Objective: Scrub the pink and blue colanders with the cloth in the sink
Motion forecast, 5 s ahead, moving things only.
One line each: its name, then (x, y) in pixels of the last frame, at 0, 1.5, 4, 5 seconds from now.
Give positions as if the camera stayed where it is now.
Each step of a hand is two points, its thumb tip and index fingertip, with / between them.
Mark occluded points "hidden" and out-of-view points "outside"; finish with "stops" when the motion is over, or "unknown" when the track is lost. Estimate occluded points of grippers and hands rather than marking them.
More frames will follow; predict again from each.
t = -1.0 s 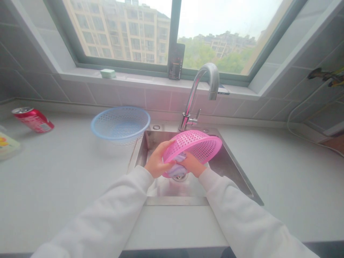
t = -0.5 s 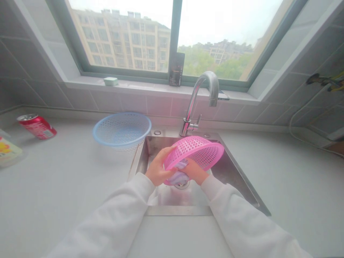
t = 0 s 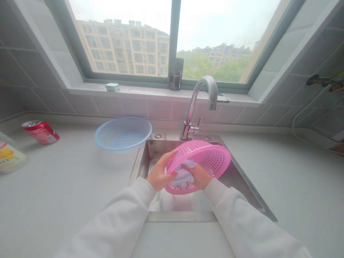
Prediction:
purple and white striped cloth: (183, 176) hidden (179, 178) (180, 182)

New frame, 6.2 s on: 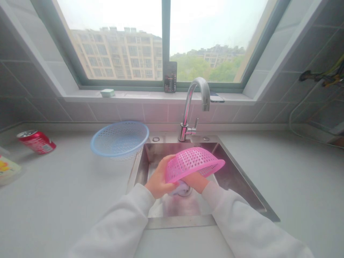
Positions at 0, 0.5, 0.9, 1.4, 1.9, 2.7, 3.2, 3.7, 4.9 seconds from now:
pink plastic colander: (193, 165) (194, 164) (189, 169) (192, 171) (193, 172) (193, 169) (191, 167) (194, 166) (195, 166)
purple and white striped cloth: (181, 186) (186, 174) (183, 177) (178, 180) (182, 173) (178, 181) (178, 182) (188, 168) (180, 180)
left hand: (179, 182)/(175, 156) (179, 179)/(176, 155) (177, 181)/(169, 149) (176, 173)/(174, 153) (176, 174)/(175, 153) (177, 175)/(174, 153) (177, 173)/(174, 152) (182, 179)/(175, 153) (179, 177)/(175, 154)
right hand: (175, 174)/(171, 169) (180, 177)/(177, 171) (177, 164)/(175, 161) (172, 174)/(171, 174) (176, 166)/(175, 165) (173, 173)/(171, 169) (171, 174)/(170, 171) (180, 166)/(178, 164) (174, 172)/(171, 167)

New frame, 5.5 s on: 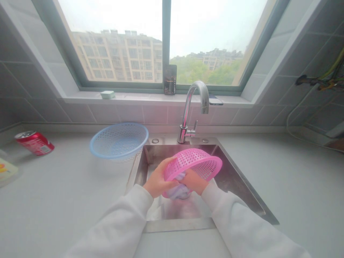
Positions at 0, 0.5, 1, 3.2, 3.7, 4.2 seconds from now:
purple and white striped cloth: (178, 187) (185, 174) hidden (176, 185) (177, 187) hidden
left hand: (180, 183)/(177, 158) (180, 180)/(173, 155) (177, 178)/(175, 157) (174, 178)/(174, 157) (178, 180)/(176, 158) (180, 182)/(173, 154)
right hand: (173, 176)/(172, 172) (176, 165)/(173, 164) unknown

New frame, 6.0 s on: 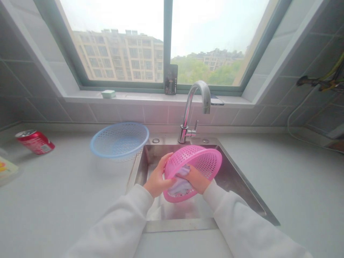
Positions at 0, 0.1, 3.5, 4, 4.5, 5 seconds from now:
pink plastic colander: (192, 172) (193, 171) (186, 169) (188, 176) (188, 178) (187, 183)
purple and white striped cloth: (180, 182) (185, 175) (179, 185) (183, 180) (177, 196) (181, 195)
left hand: (177, 179)/(174, 154) (177, 179)/(175, 156) (172, 179)/(175, 158) (175, 180)/(177, 161) (177, 182)/(179, 163) (178, 190)/(184, 169)
right hand: (175, 174)/(173, 170) (178, 176)/(177, 169) (173, 176)/(170, 173) (174, 181)/(173, 175) (172, 191)/(171, 191) (173, 184)/(170, 178)

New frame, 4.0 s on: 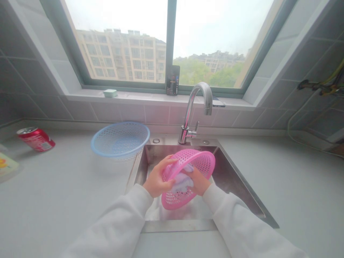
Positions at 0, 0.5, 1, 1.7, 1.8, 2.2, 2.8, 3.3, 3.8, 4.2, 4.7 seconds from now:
pink plastic colander: (188, 177) (188, 179) (186, 184) (183, 179) (183, 178) (185, 178) (185, 170) (184, 171) (188, 175) (188, 169) (189, 173)
purple and white striped cloth: (183, 181) (176, 197) (180, 196) (185, 174) (187, 170) (190, 166) (182, 173) (183, 177) (193, 162) (183, 174) (193, 162)
left hand: (175, 181)/(178, 162) (177, 183)/(179, 164) (177, 191)/(184, 170) (175, 179)/(177, 161) (176, 178)/(177, 161) (179, 180)/(175, 157) (181, 181)/(168, 151) (173, 171)/(167, 151) (179, 189)/(178, 157) (181, 183)/(174, 152) (180, 184)/(174, 152)
right hand: (173, 182)/(173, 175) (171, 191)/(171, 191) (173, 184)/(169, 179) (181, 161)/(179, 159) (185, 158)/(184, 157) (185, 158)/(188, 155) (173, 174)/(172, 166) (184, 177)/(180, 169) (192, 162)/(192, 155) (176, 177)/(174, 167) (191, 163)/(194, 159)

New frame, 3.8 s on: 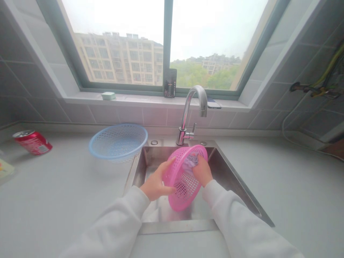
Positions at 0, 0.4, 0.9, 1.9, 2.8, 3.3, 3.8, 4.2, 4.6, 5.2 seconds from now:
purple and white striped cloth: (190, 163) (181, 176) (191, 163) (187, 190) (179, 189) (189, 164) (177, 186) (190, 176) (186, 170) (190, 172)
left hand: (176, 190)/(175, 158) (179, 184)/(171, 153) (177, 185)/(171, 154) (177, 194)/(180, 160) (177, 185)/(174, 155) (176, 186)/(176, 157) (174, 177)/(173, 153) (178, 188)/(176, 158) (175, 192)/(178, 161) (176, 192)/(178, 160)
right hand: (190, 164)/(190, 157) (173, 178)/(171, 169) (189, 164)/(192, 161) (187, 183)/(184, 181) (176, 187)/(171, 186) (191, 166)/(190, 159) (177, 186)/(170, 181) (194, 173)/(191, 171) (185, 171)/(182, 158) (193, 170)/(191, 165)

